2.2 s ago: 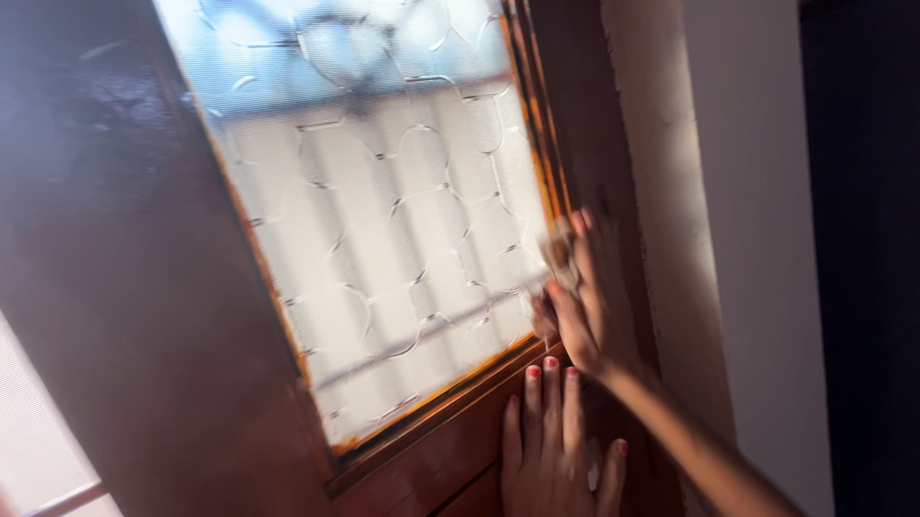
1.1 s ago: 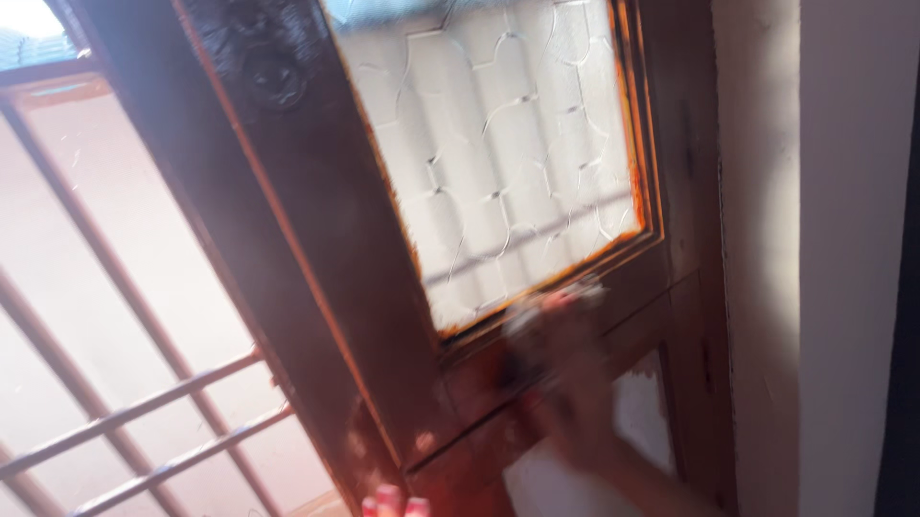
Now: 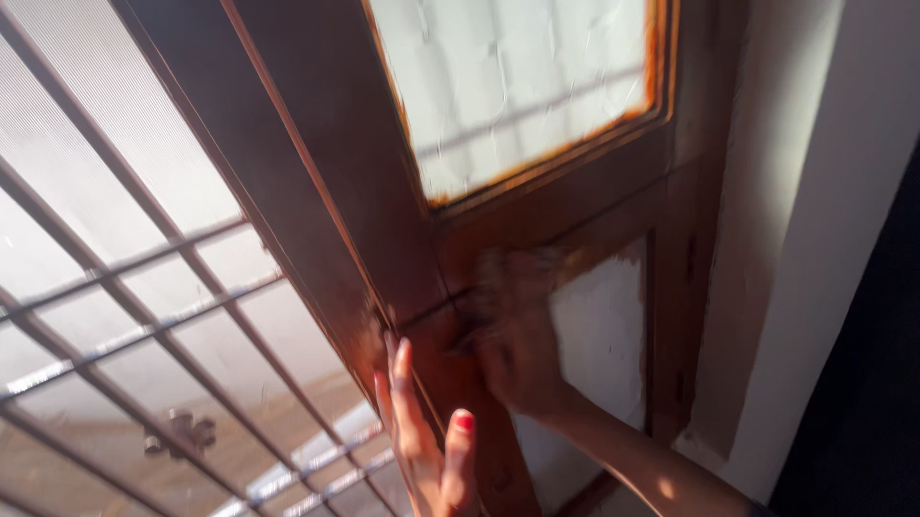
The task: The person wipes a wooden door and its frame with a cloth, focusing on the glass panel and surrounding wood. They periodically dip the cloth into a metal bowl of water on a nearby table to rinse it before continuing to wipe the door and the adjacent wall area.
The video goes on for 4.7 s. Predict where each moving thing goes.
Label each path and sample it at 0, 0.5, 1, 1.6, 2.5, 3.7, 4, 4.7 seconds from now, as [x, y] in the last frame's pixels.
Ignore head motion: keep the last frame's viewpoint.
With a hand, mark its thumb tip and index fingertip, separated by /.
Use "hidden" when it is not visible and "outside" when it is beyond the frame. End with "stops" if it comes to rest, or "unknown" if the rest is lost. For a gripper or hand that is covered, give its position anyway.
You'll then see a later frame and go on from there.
brown patterned cloth: [503, 280] [459, 414] [459, 374] [651, 213] [683, 298] outside outside hidden
left hand: [476, 409]/[398, 340] [520, 478]/[471, 439] [512, 446]/[461, 407] [614, 354]/[579, 306] [707, 347]/[681, 297] outside outside unknown
right hand: [491, 332]/[491, 276] [479, 458]/[450, 427] [473, 427]/[446, 397] [643, 237]/[660, 188] [649, 312]/[678, 272] outside/[744, 516] outside unknown

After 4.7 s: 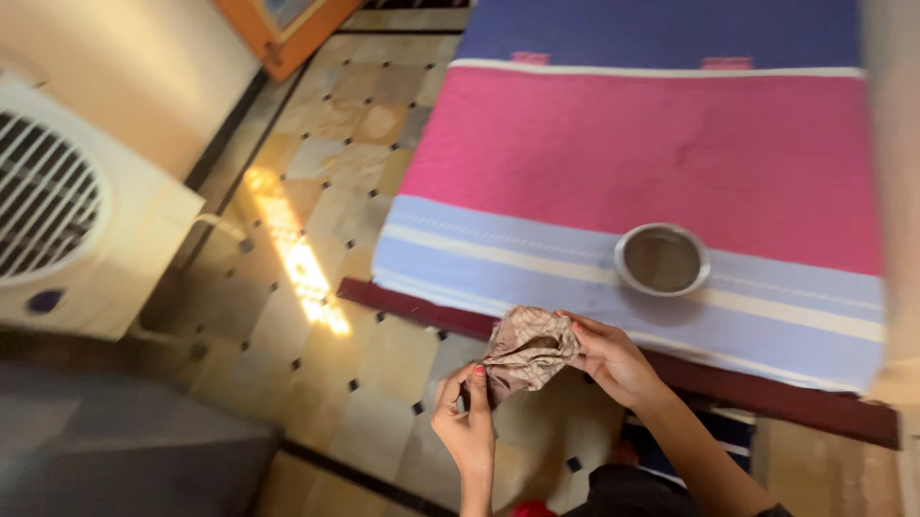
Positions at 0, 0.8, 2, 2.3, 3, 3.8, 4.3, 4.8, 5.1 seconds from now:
brown patterned cloth: [529, 349] [701, 246] [752, 220] [734, 215] [696, 211] [665, 238] [650, 264] [652, 291] [655, 290]
left hand: [478, 371]/[476, 366] [682, 216]/[677, 212] [679, 216]/[689, 198] [647, 209]/[656, 187] [675, 229]/[680, 208] [655, 262]/[651, 242] [643, 278]/[643, 268] [645, 292]/[643, 288] [648, 291]/[646, 287]
right hand: [578, 328]/[557, 316] [704, 303]/[715, 255] [806, 202]/[791, 208] [822, 232]/[806, 208] [719, 234]/[712, 206] [686, 241]/[695, 225] [661, 257]/[667, 261] [656, 288]/[663, 286] [657, 280]/[663, 281]

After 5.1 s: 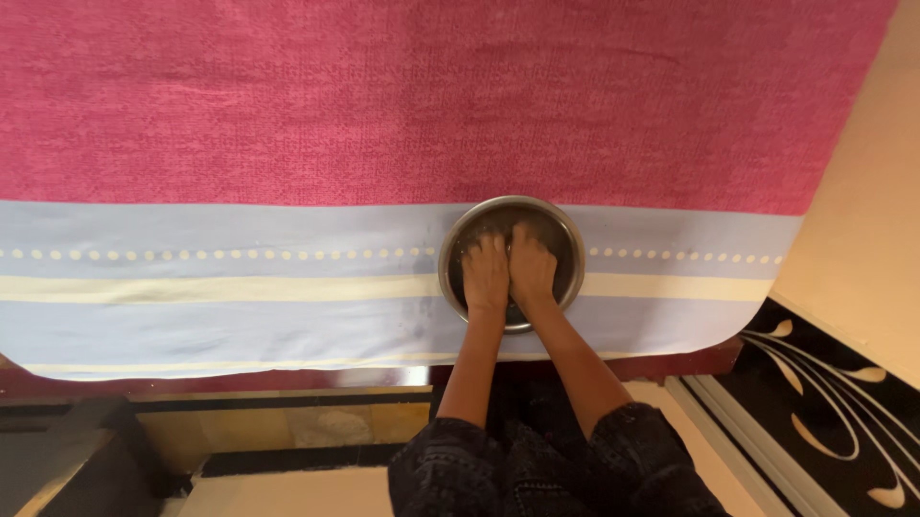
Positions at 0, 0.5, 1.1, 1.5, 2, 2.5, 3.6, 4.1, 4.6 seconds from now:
brown patterned cloth: [507, 254] [524, 293] [561, 358] [505, 250] [490, 247] [493, 244] [557, 378] [548, 350] [534, 349]
left hand: [499, 252]/[495, 241] [538, 327]/[534, 314] [584, 466]/[568, 424] [514, 312]/[505, 261] [497, 281]/[492, 248] [510, 297]/[501, 249] [522, 332]/[530, 315] [555, 369]/[539, 325] [484, 294]/[497, 271]
right hand: [510, 241]/[518, 236] [554, 308]/[545, 288] [568, 439]/[574, 399] [514, 285]/[515, 265] [501, 247]/[505, 232] [513, 261]/[508, 249] [584, 486]/[603, 452] [553, 344]/[554, 317] [575, 377]/[566, 351]

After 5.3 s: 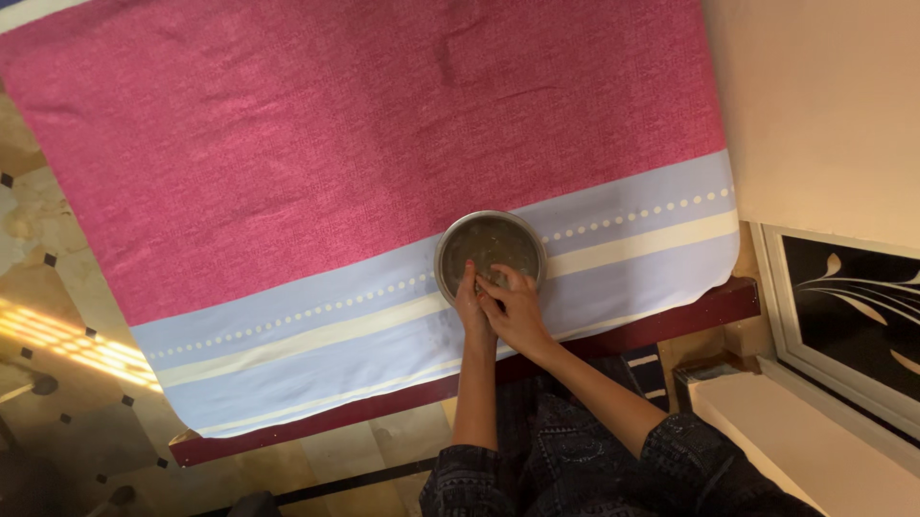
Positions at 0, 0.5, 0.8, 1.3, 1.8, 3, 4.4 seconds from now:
brown patterned cloth: [490, 287] [494, 280] [499, 272] [496, 275] [489, 284] [482, 292] [490, 315]
left hand: [468, 267]/[484, 262] [480, 256]/[489, 259] [486, 264]/[496, 266] [451, 277]/[486, 255] [468, 280]/[486, 270] [475, 282]/[482, 274] [476, 308]/[467, 288]
right hand: [484, 300]/[478, 279] [491, 290]/[489, 267] [488, 267]/[501, 250] [484, 270]/[487, 252] [486, 270]/[491, 251] [478, 269]/[472, 257] [468, 296]/[456, 284]

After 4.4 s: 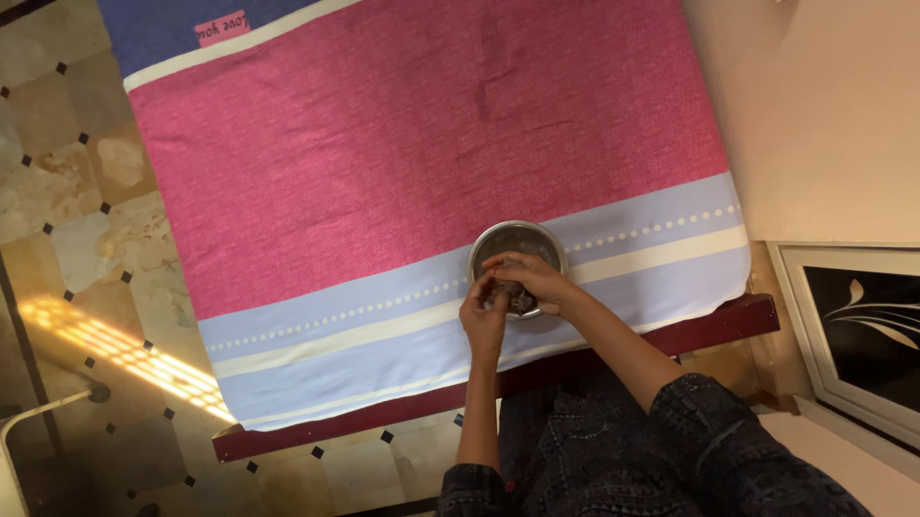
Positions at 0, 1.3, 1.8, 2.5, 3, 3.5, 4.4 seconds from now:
brown patterned cloth: [515, 294] [522, 278] [494, 316] outside outside outside outside
left hand: [503, 290]/[495, 273] [508, 325]/[491, 305] [472, 345]/[452, 330] outside outside outside outside
right hand: [496, 274]/[486, 267] [508, 254]/[516, 274] [505, 336]/[488, 293] outside outside outside outside

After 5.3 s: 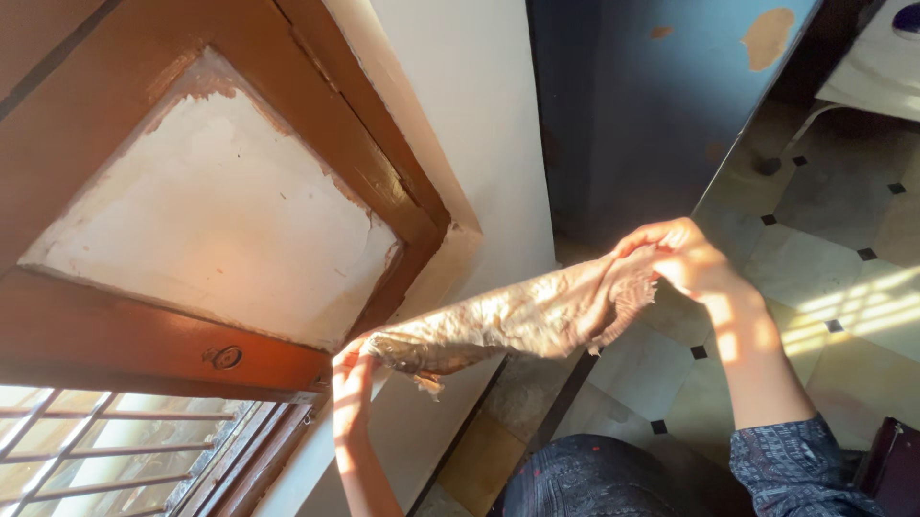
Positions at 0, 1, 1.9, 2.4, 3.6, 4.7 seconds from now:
brown patterned cloth: [515, 319] [513, 346] [427, 349] [331, 377] [199, 332] [155, 20]
left hand: [366, 347]/[373, 336] [475, 337]/[477, 303] [399, 378]/[356, 345] [332, 387]/[314, 356] [162, 401]/[106, 397] [227, 121]/[165, 70]
right hand: [649, 268]/[620, 256] [562, 339]/[534, 270] [437, 370]/[413, 340] [333, 389]/[315, 332] [183, 385]/[135, 385] [184, 47]/[129, 12]

